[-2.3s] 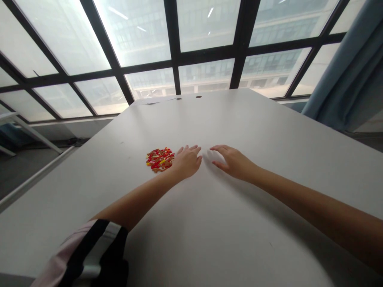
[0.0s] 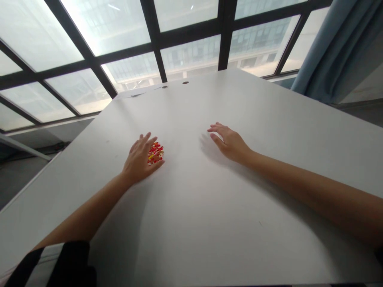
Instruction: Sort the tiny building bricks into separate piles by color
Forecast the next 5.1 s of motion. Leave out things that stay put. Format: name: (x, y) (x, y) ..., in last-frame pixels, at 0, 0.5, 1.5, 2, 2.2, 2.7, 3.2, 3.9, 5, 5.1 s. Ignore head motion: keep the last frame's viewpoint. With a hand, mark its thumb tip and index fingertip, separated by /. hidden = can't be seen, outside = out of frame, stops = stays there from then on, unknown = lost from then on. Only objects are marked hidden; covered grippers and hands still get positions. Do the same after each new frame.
pile of red, yellow and brown bricks: (151, 153) (156, 152) (195, 155) stops
left hand: (165, 160)/(157, 138) (167, 167)/(164, 139) (203, 150)/(201, 131) (190, 149)/(186, 134) (195, 169)/(186, 140) (176, 149)/(182, 147) (184, 160)/(187, 158) (182, 154)/(183, 154) (191, 162)/(192, 160) (191, 162)/(191, 160)
right hand: (210, 134)/(205, 132) (211, 131)/(203, 134) (218, 124)/(211, 137) (216, 130)/(211, 143) (212, 133)/(209, 145) (206, 144)/(202, 154) (199, 158)/(197, 162) (201, 157)/(200, 161) (202, 161)/(194, 159) (202, 161)/(195, 160)

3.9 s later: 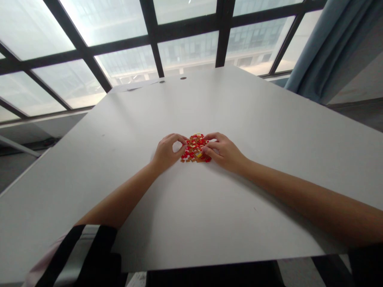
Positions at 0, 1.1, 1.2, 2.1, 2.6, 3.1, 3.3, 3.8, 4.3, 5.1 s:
tiny red brick: hidden hidden hidden hidden hidden hidden (199, 151) (173, 134) (164, 133) (164, 133)
left hand: (185, 146)/(186, 146) (193, 153)/(194, 152) (193, 154)/(193, 152) (195, 155)/(194, 152) (195, 151)/(195, 150) (196, 152)/(195, 150) (196, 153)/(195, 150) (170, 135)/(169, 135) (159, 133)/(158, 128) (161, 136)/(164, 130)

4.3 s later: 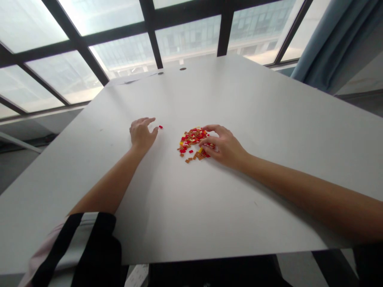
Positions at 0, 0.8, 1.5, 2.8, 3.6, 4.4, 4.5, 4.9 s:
tiny red brick: hidden hidden (181, 139) (167, 139) (164, 126) stops
left hand: (155, 127)/(155, 121) (158, 129)/(161, 123) (178, 139)/(178, 138) (165, 138)/(164, 137) (156, 130)/(160, 128) stops

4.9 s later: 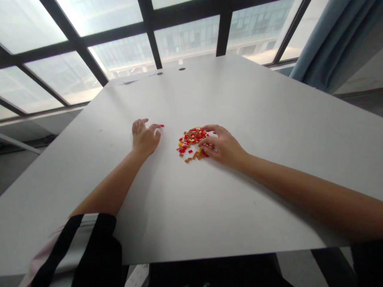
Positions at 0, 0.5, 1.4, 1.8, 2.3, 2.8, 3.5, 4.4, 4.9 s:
left hand: (157, 130)/(160, 128) (162, 130)/(167, 128) (156, 130)/(159, 132) (152, 129)/(155, 125) (155, 131)/(155, 129) (152, 129)/(153, 129) (152, 130)/(152, 130) (149, 129)/(151, 130) (146, 129)/(150, 128)

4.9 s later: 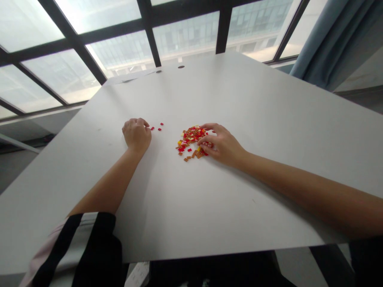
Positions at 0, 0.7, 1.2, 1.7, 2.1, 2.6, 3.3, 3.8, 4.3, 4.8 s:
tiny red brick: (153, 128) (153, 126) (154, 124) (160, 123) stops
tiny red brick: hidden hidden hidden hidden hidden hidden (184, 137) (171, 135) (157, 125) (157, 124)
left hand: (145, 128)/(149, 126) (149, 128)/(155, 127) (149, 129)/(150, 124) (149, 128)/(156, 124) (153, 129)/(159, 127) (155, 131)/(160, 125) (169, 138)/(182, 138) (164, 133)/(168, 137) (153, 131)/(159, 127) (157, 132)/(167, 135)

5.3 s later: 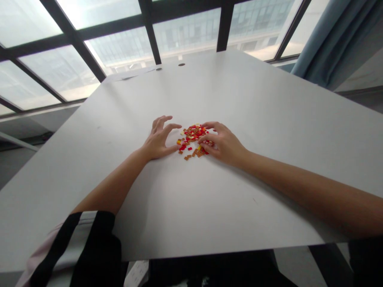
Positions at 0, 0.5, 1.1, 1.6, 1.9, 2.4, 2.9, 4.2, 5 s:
tiny red brick: hidden hidden (177, 135) (156, 128) (156, 128) (159, 126) (160, 124) hidden hidden
tiny red brick: hidden hidden hidden hidden hidden hidden hidden (176, 147) (163, 123)
left hand: (180, 146)/(180, 128) (176, 138)/(173, 135) (178, 134)/(175, 133) (156, 124)/(155, 128) (151, 120)/(151, 127) (154, 121)/(155, 127) (155, 122)/(157, 126) (176, 144)/(172, 151) (157, 127)/(163, 125)

